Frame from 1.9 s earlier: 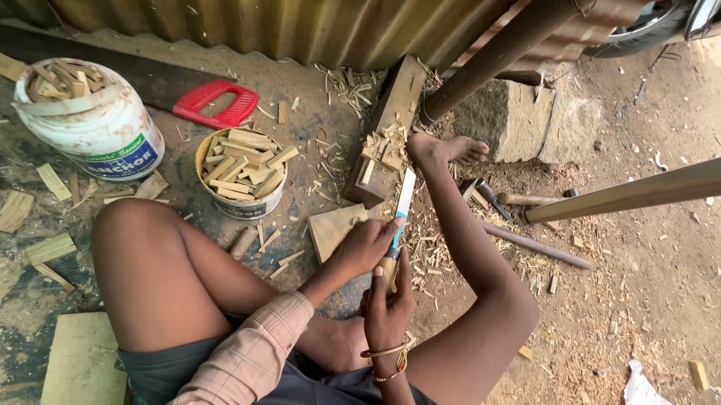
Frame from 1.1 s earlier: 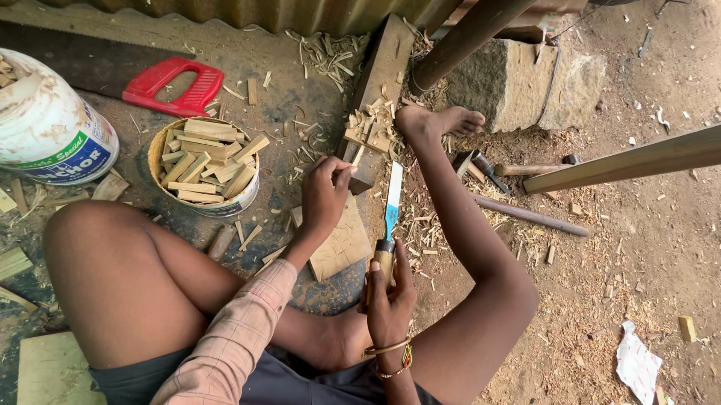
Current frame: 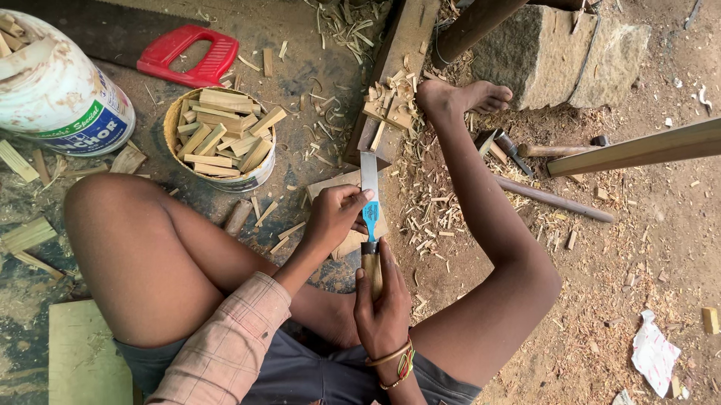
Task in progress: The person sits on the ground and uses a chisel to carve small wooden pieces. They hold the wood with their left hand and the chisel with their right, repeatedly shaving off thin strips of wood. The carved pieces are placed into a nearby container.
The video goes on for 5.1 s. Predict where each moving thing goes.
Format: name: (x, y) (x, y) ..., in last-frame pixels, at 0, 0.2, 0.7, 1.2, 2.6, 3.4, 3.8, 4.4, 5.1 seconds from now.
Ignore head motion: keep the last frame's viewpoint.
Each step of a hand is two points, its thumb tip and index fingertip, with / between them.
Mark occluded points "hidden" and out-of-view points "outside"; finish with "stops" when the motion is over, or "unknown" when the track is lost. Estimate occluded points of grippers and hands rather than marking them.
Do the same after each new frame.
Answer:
blue chisel with wooden handle: (371, 223) (371, 221) (373, 220) (372, 221) (370, 214) (373, 188) (380, 192) (367, 213) (370, 196)
left hand: (371, 194)/(370, 203) (374, 194)/(375, 203) (375, 194)/(376, 200) (375, 194)/(376, 201) (372, 185)/(373, 196) (370, 159)/(370, 179) (378, 158)/(371, 185) (368, 191)/(365, 210) (367, 176)/(362, 188)
right hand: (363, 271)/(386, 240) (362, 268)/(385, 236) (362, 267)/(387, 236) (363, 265)/(385, 235) (362, 255)/(383, 225) (356, 231)/(378, 207) (369, 236)/(392, 210) (358, 253)/(379, 225) (353, 233)/(376, 207)

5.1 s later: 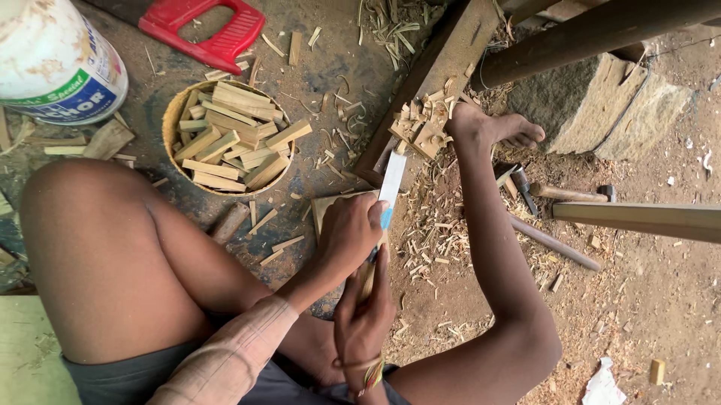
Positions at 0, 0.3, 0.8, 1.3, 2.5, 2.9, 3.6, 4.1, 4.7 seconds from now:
blue chisel with wooden handle: (381, 228) (385, 224) (415, 267) (404, 261) (404, 259) (389, 264) (382, 256) (380, 253) (378, 231)
small thin wooden peg: (401, 147) (399, 153) (396, 162) (400, 162) (407, 165) stops
left hand: (382, 203)/(373, 214) (394, 195)/(379, 204) (388, 181)/(378, 175) (393, 183)/(389, 181) (388, 179)/(389, 174) (382, 197)/(378, 210) (388, 202)/(371, 218) (382, 210)/(374, 235) (374, 226)/(372, 258)
right hand: (356, 270)/(386, 244) (367, 263)/(397, 238) (387, 311)/(407, 290) (381, 309)/(400, 284) (381, 308)/(403, 283) (372, 319)/(400, 288) (368, 311)/(396, 282) (366, 310)/(392, 284) (355, 297)/(382, 265)

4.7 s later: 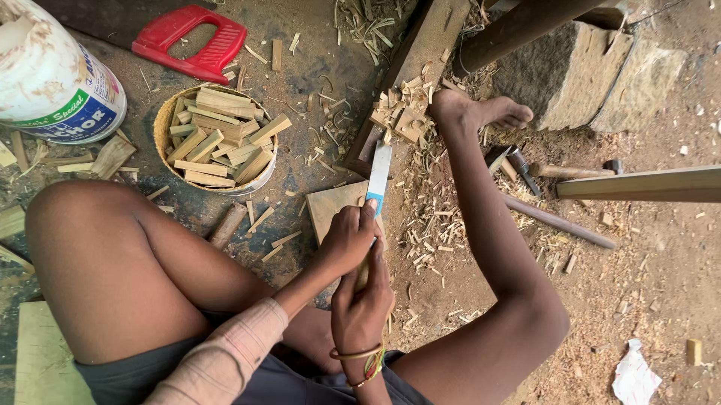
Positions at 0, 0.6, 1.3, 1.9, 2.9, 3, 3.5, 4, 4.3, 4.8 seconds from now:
blue chisel with wooden handle: (371, 214) (375, 208) (369, 208) (403, 210) (370, 236) (371, 235) (368, 235) (375, 204) (375, 200) (388, 234)
left hand: (367, 210)/(369, 244) (375, 198)/(373, 216) (358, 211)/(367, 226) (395, 230)/(396, 248) (371, 248)/(371, 268) (370, 248)/(373, 271) (370, 247)/(375, 269) (376, 214)/(372, 235) (373, 213)/(376, 227) (395, 252)/(377, 261)
right hand: (352, 277)/(375, 244) (356, 266)/(380, 238) (352, 258)/(378, 233) (376, 266)/(403, 239) (362, 300)/(382, 261) (362, 298)/(382, 261) (361, 300)/(378, 260) (353, 267)/(387, 228) (359, 253)/(383, 222) (370, 293)/(396, 256)

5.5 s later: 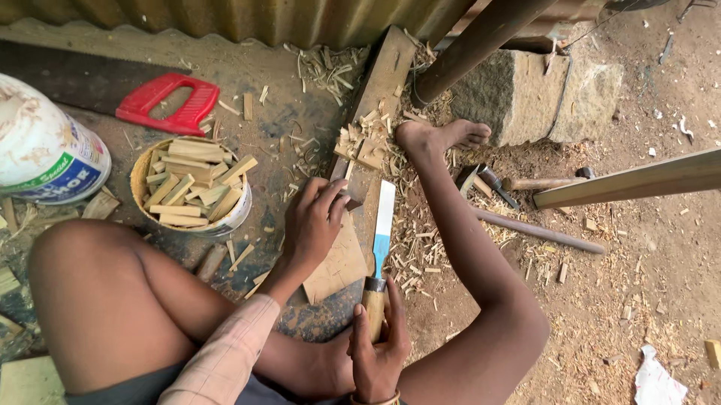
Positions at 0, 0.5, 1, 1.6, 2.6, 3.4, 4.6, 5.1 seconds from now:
blue chisel with wooden handle: (380, 256) (366, 255) (353, 247) (346, 240) (353, 235) (362, 244) (350, 231) (346, 227)
small thin wooden peg: (348, 172) (342, 170) (341, 167) (347, 163) (337, 165) (341, 170) (342, 157) (342, 157)
left hand: (344, 199)/(341, 183) (337, 187)/(333, 180) (335, 190)/(335, 185) (336, 188)/(325, 189) (326, 171)/(331, 164) (340, 190)/(331, 181) (332, 183)/(322, 167) (333, 186)/(319, 166)
right hand: (357, 309)/(388, 279) (351, 307)/(381, 277) (345, 297)/(369, 267) (340, 286)/(360, 259) (348, 278)/(369, 252) (354, 290)/(376, 261) (345, 273)/(365, 245) (337, 271)/(358, 244)

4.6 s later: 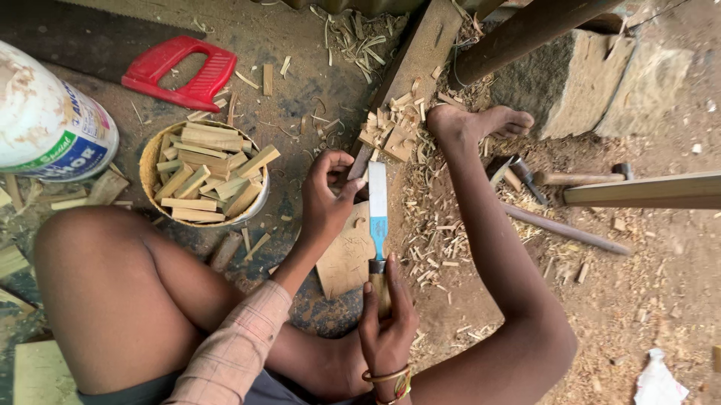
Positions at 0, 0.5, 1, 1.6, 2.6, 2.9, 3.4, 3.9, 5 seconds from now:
blue chisel with wooden handle: (379, 237) (376, 234) (373, 239) (391, 239) (375, 261) (372, 258) (368, 228) (375, 263) (382, 238)
left hand: (361, 181)/(351, 162) (361, 183)/(348, 161) (365, 182)/(347, 158) (362, 185)/(365, 171) (355, 185)/(349, 180) (355, 184)/(344, 176) (356, 186)/(339, 175) (360, 183)/(341, 166) (362, 189)/(352, 177)
right hand: (371, 283)/(394, 254) (364, 282)/(387, 253) (363, 286)/(386, 260) (378, 291)/(401, 258) (371, 310)/(394, 275) (366, 307)/(389, 274) (357, 284)/(380, 256) (364, 314)/(388, 282) (371, 282)/(396, 254)

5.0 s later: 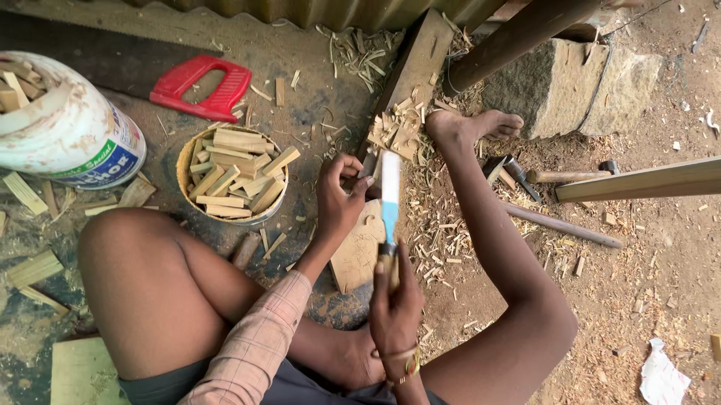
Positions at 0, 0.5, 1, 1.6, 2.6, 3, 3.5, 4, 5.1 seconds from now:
blue chisel with wooden handle: (390, 223) (403, 239) (394, 239) (401, 241) (393, 238) (390, 222) (403, 239) (394, 235) (387, 229)
small thin wooden peg: hidden (372, 163) (391, 160) (386, 171) (386, 159) (384, 161) (381, 164) (381, 155) (381, 155)
left hand: (369, 179)/(359, 169) (365, 174)/(369, 162) (366, 174)/(362, 171) (377, 187)/(377, 173) (377, 186)/(372, 179) (375, 186)/(372, 181) (376, 188)/(379, 178) (375, 184)/(371, 175) (369, 180)/(366, 173)
right hand: (382, 262)/(403, 237) (390, 284)/(414, 257) (377, 289)/(410, 259) (389, 287)/(413, 264) (389, 277)/(410, 250) (384, 259)/(403, 236) (397, 281)/(409, 255) (388, 275)/(406, 248) (383, 269)/(403, 242)

